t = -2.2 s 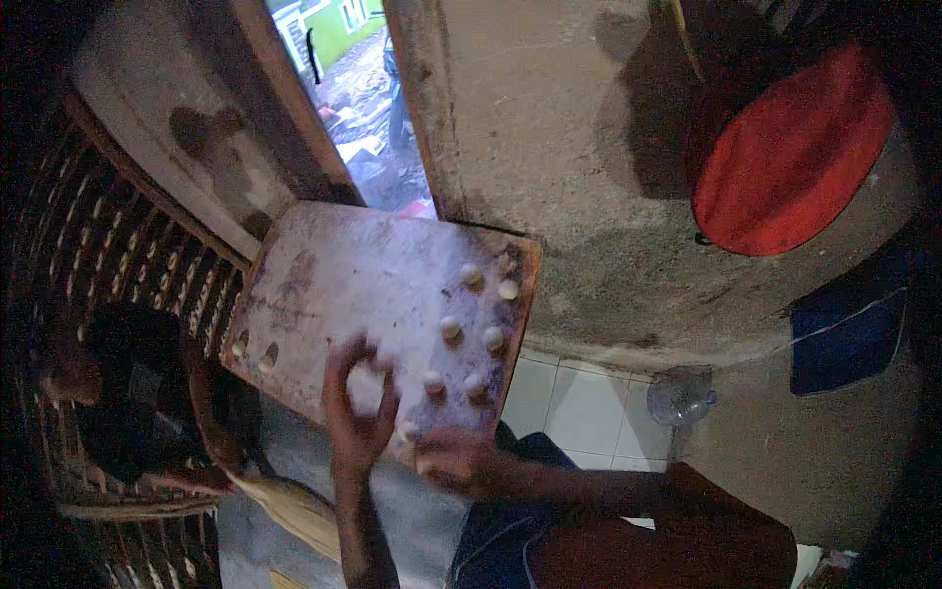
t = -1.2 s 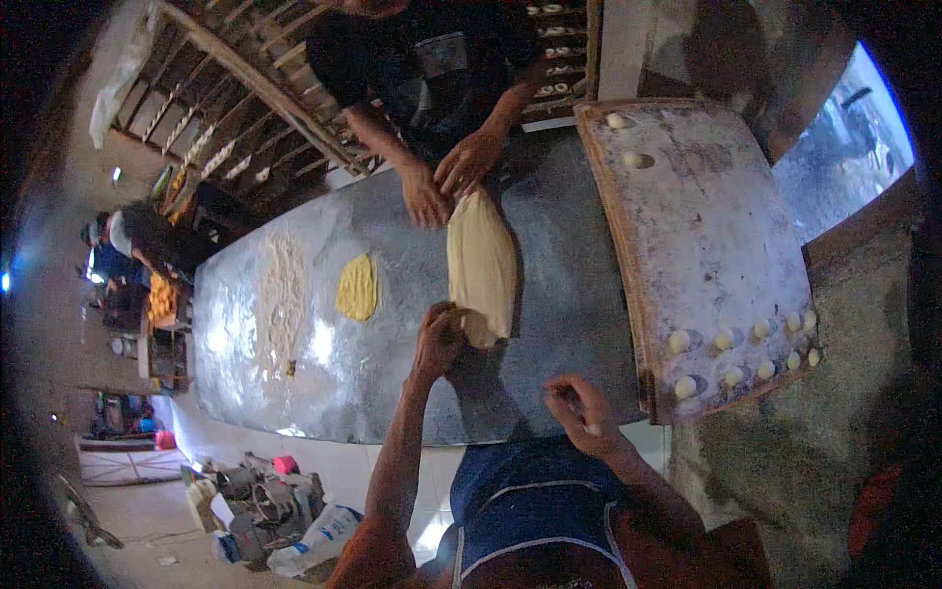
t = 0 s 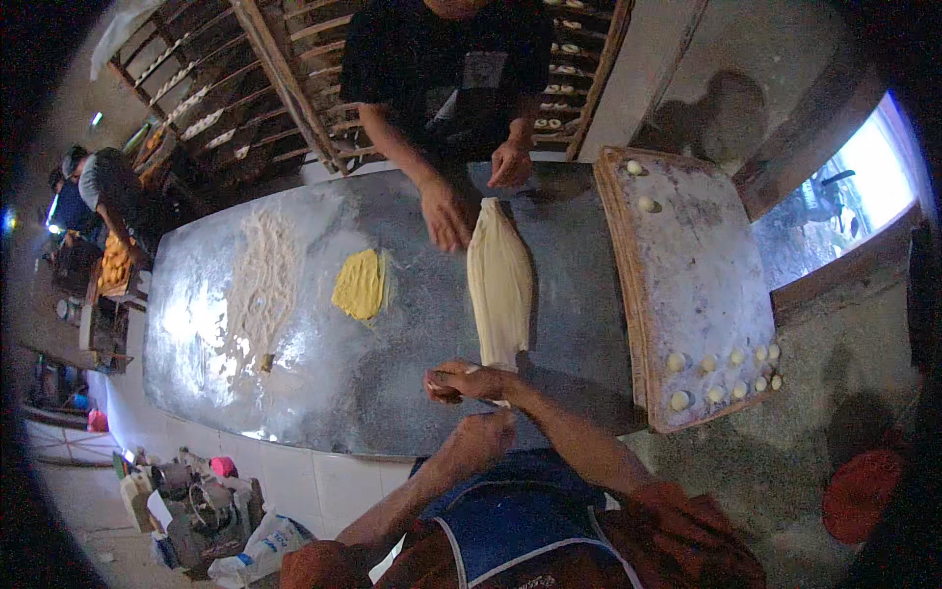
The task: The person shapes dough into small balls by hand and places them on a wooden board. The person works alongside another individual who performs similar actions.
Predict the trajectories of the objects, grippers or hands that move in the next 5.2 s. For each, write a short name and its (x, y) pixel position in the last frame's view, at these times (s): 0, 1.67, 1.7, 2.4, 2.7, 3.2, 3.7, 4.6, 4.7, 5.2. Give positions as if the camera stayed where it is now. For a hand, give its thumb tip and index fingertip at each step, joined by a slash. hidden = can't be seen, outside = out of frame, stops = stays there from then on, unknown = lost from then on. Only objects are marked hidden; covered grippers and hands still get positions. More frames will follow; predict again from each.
left hand: (510, 432)/(506, 420) (418, 394)/(408, 384) (419, 399)/(412, 385) (650, 292)/(662, 245) (525, 379)/(510, 353) (491, 407)/(486, 397) (505, 367)/(510, 376) (449, 376)/(433, 358) (474, 391)/(460, 374) (446, 394)/(438, 389)
right hand: (431, 378)/(430, 393) (541, 386)/(551, 383) (545, 394)/(553, 388) (653, 332)/(696, 301) (623, 392)/(651, 360) (496, 372)/(489, 388) (504, 487)/(498, 485) (535, 376)/(547, 349) (524, 388)/(539, 365) (559, 405)/(567, 387)

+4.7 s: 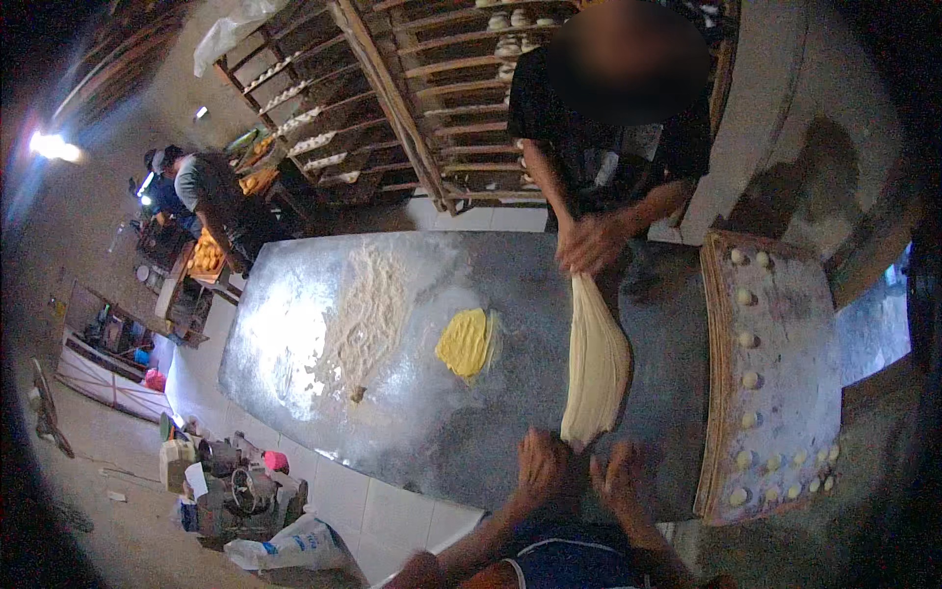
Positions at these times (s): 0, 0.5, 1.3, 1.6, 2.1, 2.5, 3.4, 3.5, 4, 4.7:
small dough ball: hidden hidden hidden (485, 473) (775, 375) stops
left hand: (554, 456)/(544, 438) (526, 454)/(519, 448) (501, 457)/(493, 448) (494, 474)/(505, 461) (768, 385)/(792, 354) (562, 440)/(561, 415) (576, 440)/(582, 442) (574, 453)/(577, 443) (547, 502)/(550, 490) (528, 440)/(515, 434)
right hand: (601, 461)/(620, 442) (629, 480)/(640, 465) (627, 469)/(637, 462) (626, 483)/(631, 467) (764, 425)/(806, 404) (697, 487)/(727, 464) (538, 531)/(532, 509) (539, 495)/(528, 474) (601, 492)/(601, 471) (603, 448)/(619, 443)

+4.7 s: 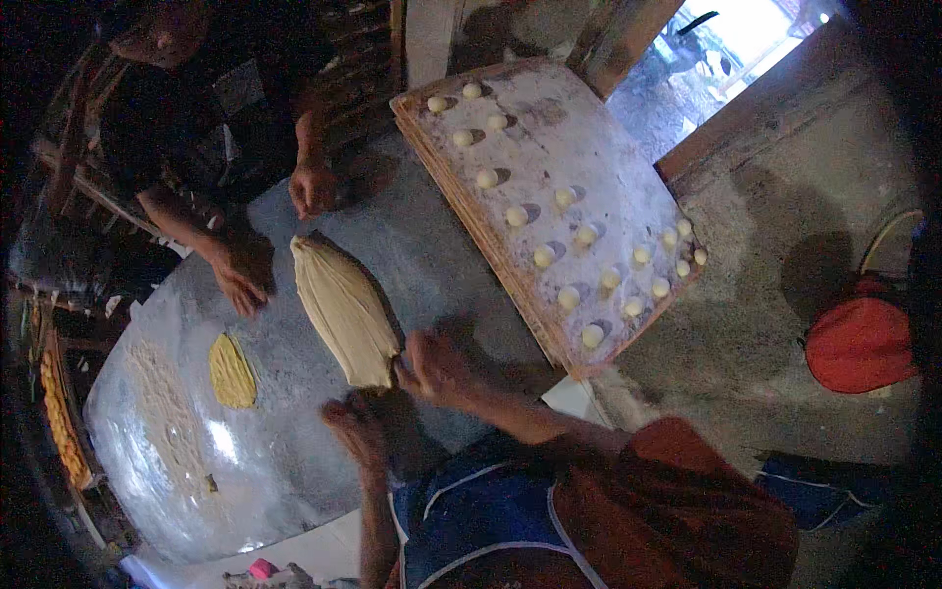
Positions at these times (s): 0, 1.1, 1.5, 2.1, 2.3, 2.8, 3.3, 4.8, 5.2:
small dough ball: hidden hidden (448, 324) (594, 182) stops
left hand: (356, 411)/(342, 414) (340, 452)/(331, 448) (451, 343)/(458, 313) (530, 255)/(519, 203) (443, 418)/(436, 407) (400, 369)/(415, 363) (391, 346)/(408, 348) (366, 403)/(358, 407) (355, 423)/(348, 423)
right hand: (415, 377)/(423, 363) (456, 378)/(463, 369) (474, 386)/(470, 369) (579, 266)/(610, 222) (448, 374)/(440, 335) (416, 394)/(419, 373) (429, 411)/(440, 404) (428, 360)/(437, 344) (443, 380)/(446, 370)

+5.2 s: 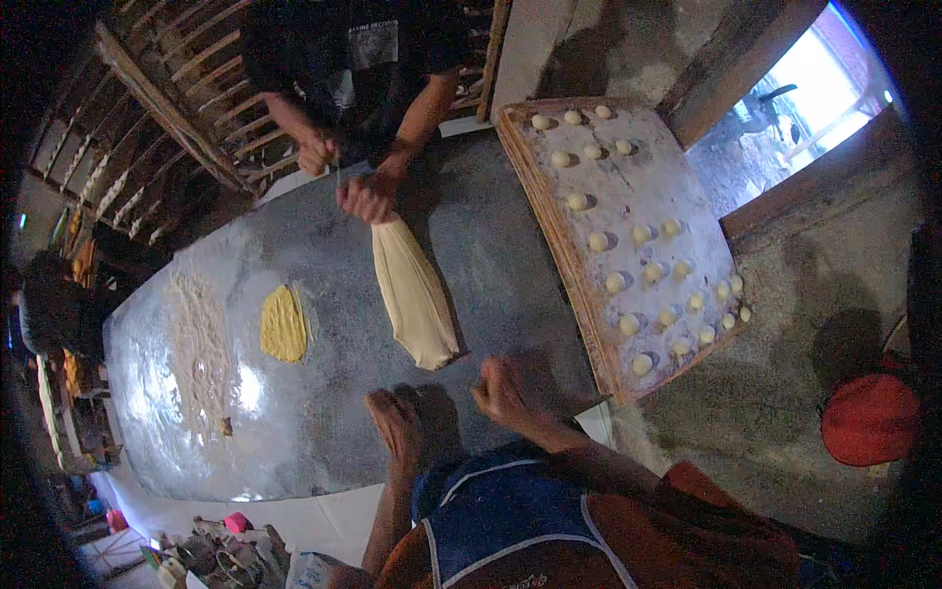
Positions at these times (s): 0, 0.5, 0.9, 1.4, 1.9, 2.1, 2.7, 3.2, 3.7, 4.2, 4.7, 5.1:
small dough ball: hidden hidden (373, 429) (690, 207) (694, 225) stops
small dough ball: hidden hidden hidden (741, 246) (705, 254) stops
small dough ball: hidden hidden hidden hidden hidden hidden hidden hidden hidden hidden (401, 430) (421, 410)
left hand: (394, 401)/(388, 399) (370, 417)/(363, 417) (383, 423)/(388, 412) (686, 221)/(706, 194) (481, 378)/(464, 355) (422, 369)/(391, 341) (414, 407)/(411, 394) (421, 356)/(429, 364) (457, 444)/(452, 435) (386, 400)/(370, 397) (405, 418)/(392, 416) (390, 414)/(374, 411)
right hand: (491, 380)/(498, 371) (504, 362)/(513, 359) (503, 379)/(503, 368) (727, 251)/(770, 245) (678, 333)/(710, 316) (566, 381)/(582, 350) (404, 372)/(401, 372) (436, 482)/(417, 468) (384, 409)/(378, 402) (435, 396)/(444, 373) (468, 394)/(476, 376) (482, 388)/(489, 371)

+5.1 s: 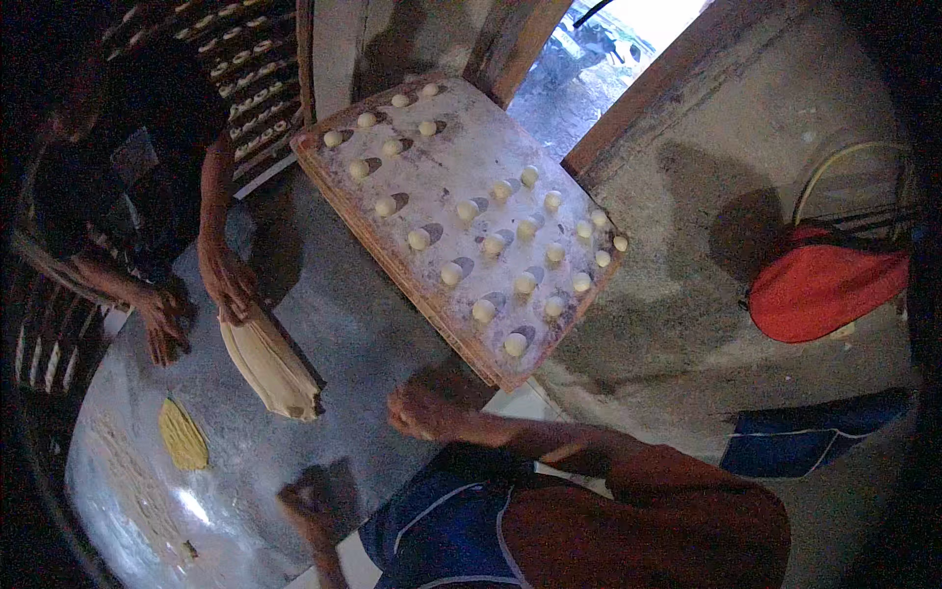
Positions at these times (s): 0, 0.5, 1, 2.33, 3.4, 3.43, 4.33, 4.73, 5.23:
large pale dough log: (269, 361) (269, 361) (269, 361) (269, 361) (255, 345) (259, 345) (262, 341) (262, 345) (253, 347)
small dough ball: (599, 218) (599, 218) (599, 218) (593, 224) hidden hidden (400, 364) (421, 398) (622, 227)
small dough ball: (333, 465) (339, 423) (351, 358) (555, 169) stops
left hand: (314, 478)/(300, 480) (310, 480)/(286, 478) (373, 356)/(373, 326) (478, 378)/(475, 351) (307, 398)/(291, 389) (301, 391)/(285, 380) (283, 377)/(260, 373) (270, 381)/(247, 379) (258, 384)/(226, 384)
right hand: (381, 422)/(379, 403) (372, 396)/(374, 382) (388, 426)/(382, 411) (587, 232)/(588, 215) (387, 397)/(381, 378) (373, 392)/(369, 375) (405, 379)/(411, 368) (424, 407)/(416, 377) (609, 241)/(647, 209)

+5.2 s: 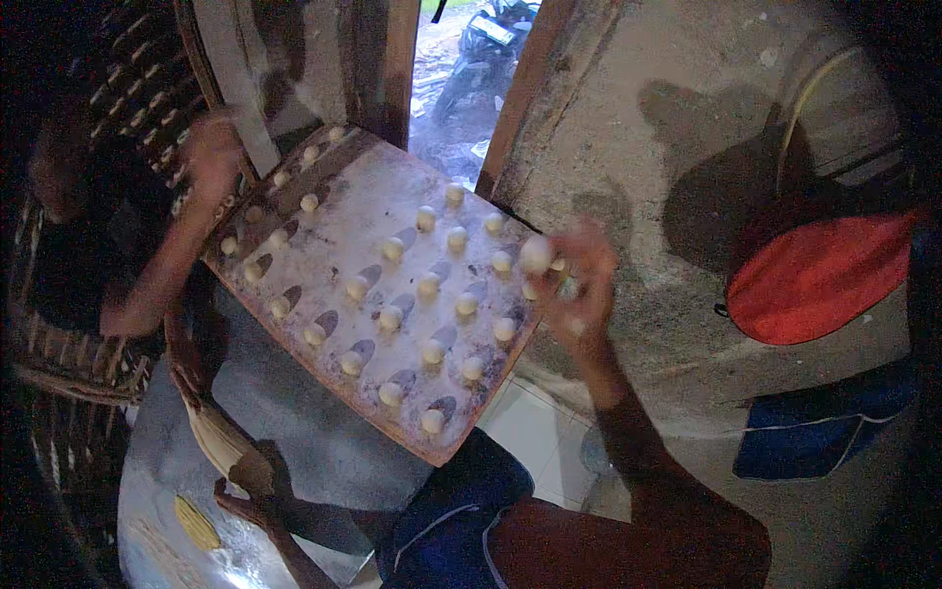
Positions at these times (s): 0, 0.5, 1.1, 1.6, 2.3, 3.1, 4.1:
left hand: (244, 475)/(220, 480) (345, 505)/(307, 487) (267, 556)/(257, 533) (270, 500)/(282, 498) (289, 478)/(305, 468) (320, 554)/(319, 546) (306, 534)/(297, 533)
right hand: (519, 281)/(558, 227) (359, 449)/(326, 439) (270, 520)/(261, 499) (275, 464)/(266, 441) (321, 502)/(329, 494) (348, 526)/(333, 517) (325, 469)/(326, 460)

